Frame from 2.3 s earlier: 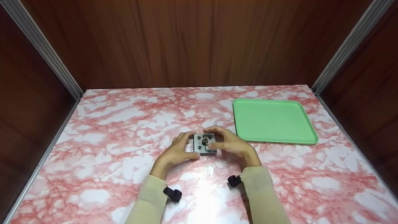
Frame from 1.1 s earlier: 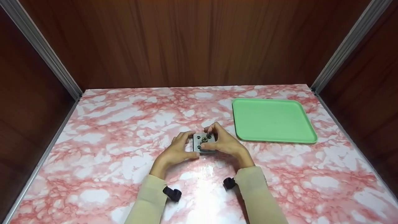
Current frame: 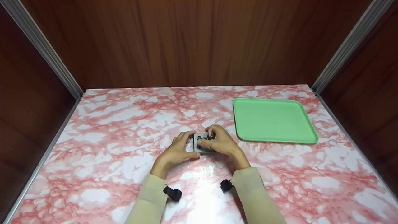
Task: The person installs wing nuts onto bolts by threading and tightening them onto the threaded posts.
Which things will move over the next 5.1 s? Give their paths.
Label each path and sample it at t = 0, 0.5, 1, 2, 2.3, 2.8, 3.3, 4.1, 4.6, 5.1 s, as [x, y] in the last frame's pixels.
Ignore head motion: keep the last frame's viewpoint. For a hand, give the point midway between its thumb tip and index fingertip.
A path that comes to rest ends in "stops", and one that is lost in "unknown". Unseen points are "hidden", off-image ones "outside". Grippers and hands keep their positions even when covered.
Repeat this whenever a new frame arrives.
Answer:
right hand: [208, 138] [208, 136] [210, 128] [209, 134] stops

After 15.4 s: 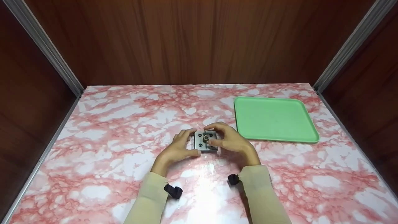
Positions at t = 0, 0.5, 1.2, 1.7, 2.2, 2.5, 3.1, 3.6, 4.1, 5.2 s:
right hand: [210, 134] [209, 135] [209, 135] [210, 135] [211, 135] [212, 135] [213, 126] [211, 128] [211, 131] [209, 132]

